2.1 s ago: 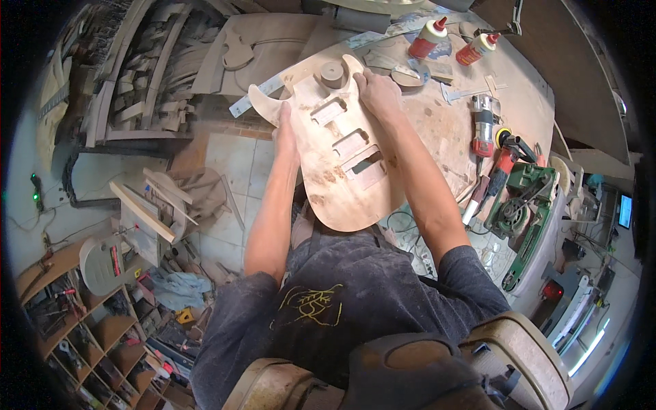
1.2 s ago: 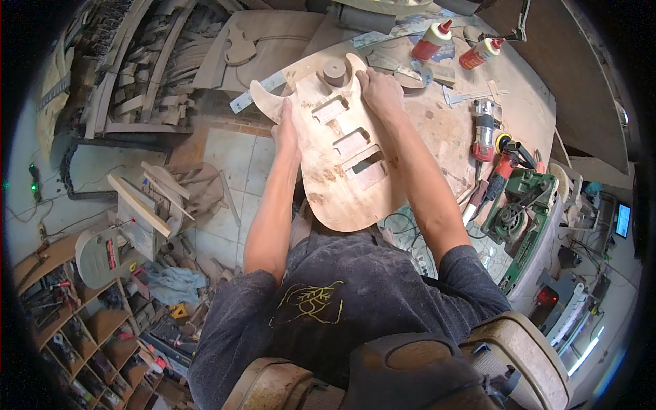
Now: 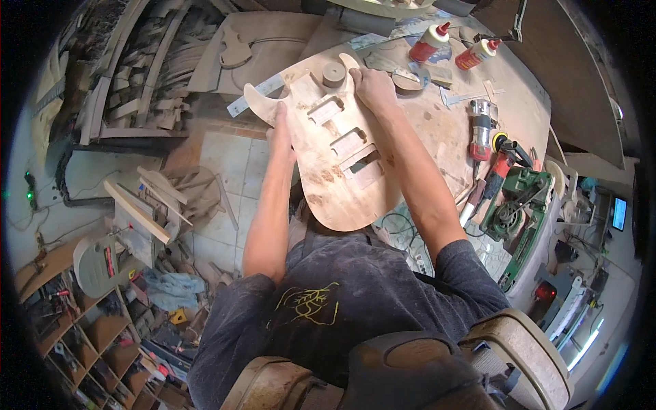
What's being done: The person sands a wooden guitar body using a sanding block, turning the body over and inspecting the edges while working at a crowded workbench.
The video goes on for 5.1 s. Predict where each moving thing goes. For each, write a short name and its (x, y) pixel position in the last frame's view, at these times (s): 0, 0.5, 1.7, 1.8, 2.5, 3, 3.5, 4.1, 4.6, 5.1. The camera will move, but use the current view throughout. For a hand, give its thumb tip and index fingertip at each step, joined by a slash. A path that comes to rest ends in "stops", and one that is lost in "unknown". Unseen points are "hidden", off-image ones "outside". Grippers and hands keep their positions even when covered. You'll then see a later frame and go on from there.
pale wooden guitar body with routed cavities: (339, 148) (339, 151) (346, 164) (347, 165) (348, 189) (416, 213) (465, 273) (460, 272) (452, 279) (445, 259)
left hand: (282, 104)/(294, 111) (281, 109)/(298, 108) (285, 127)/(303, 123) (286, 129)/(304, 124) (291, 173)/(296, 163) (412, 244)/(395, 218) (449, 329)/(471, 304) (529, 231)/(522, 211) (487, 151)/(482, 148) (440, 184)/(436, 195)
right hand: (352, 70)/(359, 79) (351, 72)/(359, 82) (354, 87)/(362, 94) (355, 88)/(364, 96) (351, 115)/(354, 111) (487, 168)/(459, 144) (526, 245)/(505, 230) (514, 281)/(497, 245) (506, 289)/(499, 250) (510, 293)/(514, 262)

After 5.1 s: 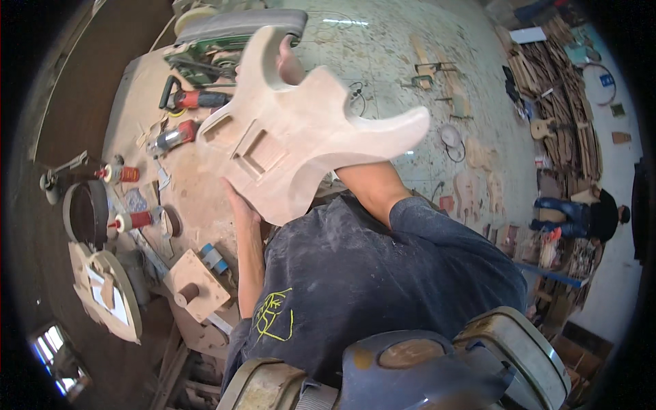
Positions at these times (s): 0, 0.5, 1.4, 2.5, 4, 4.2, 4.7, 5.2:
pale wooden guitar body with routed cavities: (287, 135) (271, 123) (253, 128) (214, 180) (264, 155) (288, 157) (321, 163) (419, 151)
left hand: (221, 177)/(240, 163) (214, 193)/(221, 172) (186, 198)/(189, 167) (191, 190)/(199, 166) (169, 185)/(190, 155) (198, 157)/(213, 146) (255, 144)/(266, 146) (376, 121)/(381, 111)
right hand: (288, 38)/(250, 57) (403, 69)/(346, 64) (383, 67)/(350, 73) (289, 150)/(275, 117) (337, 118)/(320, 110) (356, 129)/(341, 121) (381, 162)/(371, 161) (447, 195)/(438, 189)

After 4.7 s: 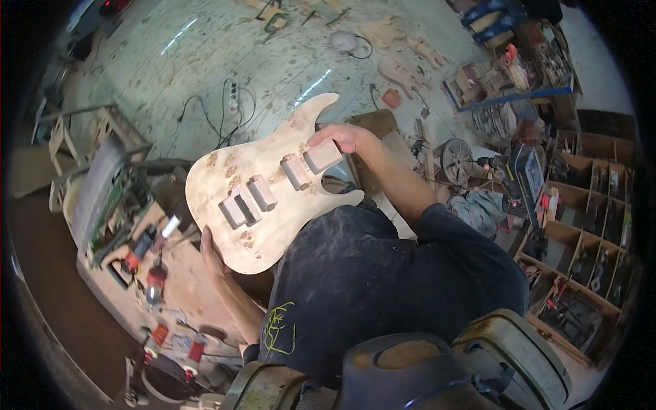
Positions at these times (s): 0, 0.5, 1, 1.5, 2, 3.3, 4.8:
pale wooden guitar body with routed cavities: (264, 190) (333, 101) (345, 90) (344, 88) (339, 80) (330, 83) (324, 81)
left hand: (206, 228)/(215, 216) (269, 128)/(266, 107) (286, 43)/(286, 61) (281, 56)/(290, 48) (271, 50)/(282, 45) (259, 49)/(267, 51) (251, 28)/(263, 46)
right hand: (309, 142)/(300, 145) (392, 109)/(379, 110) (413, 114)/(405, 108) (414, 122)/(407, 115) (422, 116)/(416, 108) (412, 113)/(410, 100) (406, 110)/(401, 104)

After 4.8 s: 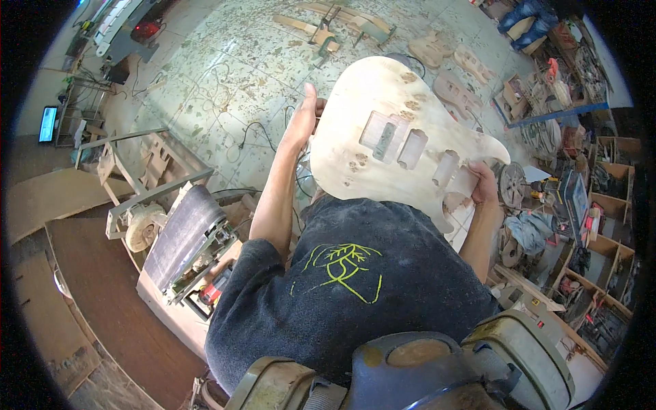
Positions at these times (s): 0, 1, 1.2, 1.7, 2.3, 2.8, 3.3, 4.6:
pale wooden guitar body with routed cavities: (398, 141) (393, 138) (393, 137) (394, 138) (390, 139) (384, 137) (382, 131) (368, 107)
left hand: (322, 89)/(334, 104) (313, 104)/(322, 105) (312, 101)/(318, 108) (315, 86)/(326, 103) (328, 121)/(326, 109) (312, 134)/(315, 121) (296, 135)/(306, 125) (284, 113)/(298, 108)
right hand: (471, 163)/(465, 155) (477, 170)/(479, 146) (477, 170)/(478, 146) (476, 171)/(476, 146) (470, 158)/(464, 139) (456, 160)/(454, 143) (450, 155)/(445, 142) (440, 128)/(440, 110)

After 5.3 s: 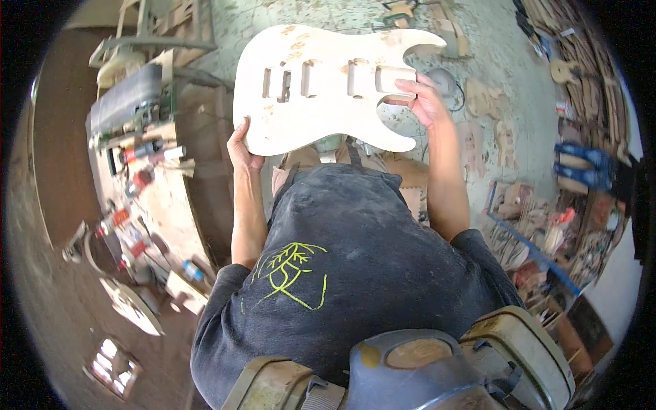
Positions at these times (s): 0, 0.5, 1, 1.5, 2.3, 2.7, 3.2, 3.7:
pale wooden guitar body with routed cavities: (316, 84) (267, 147) (242, 193) (217, 202) (194, 200) (186, 205) (188, 216) (188, 216)
left hand: (243, 120)/(253, 110) (228, 203)/(232, 185) (229, 244)/(228, 225) (212, 259)/(208, 244) (224, 248)/(231, 243) (282, 244)/(287, 242) (318, 219)/(322, 216) (309, 198)/(313, 198)
right hand: (399, 82)/(391, 71) (330, 113)/(319, 89) (285, 155)/(271, 134) (252, 164)/(240, 151) (223, 175)/(228, 177) (236, 201)/(244, 198) (289, 112)/(293, 109) (340, 61)/(344, 60)

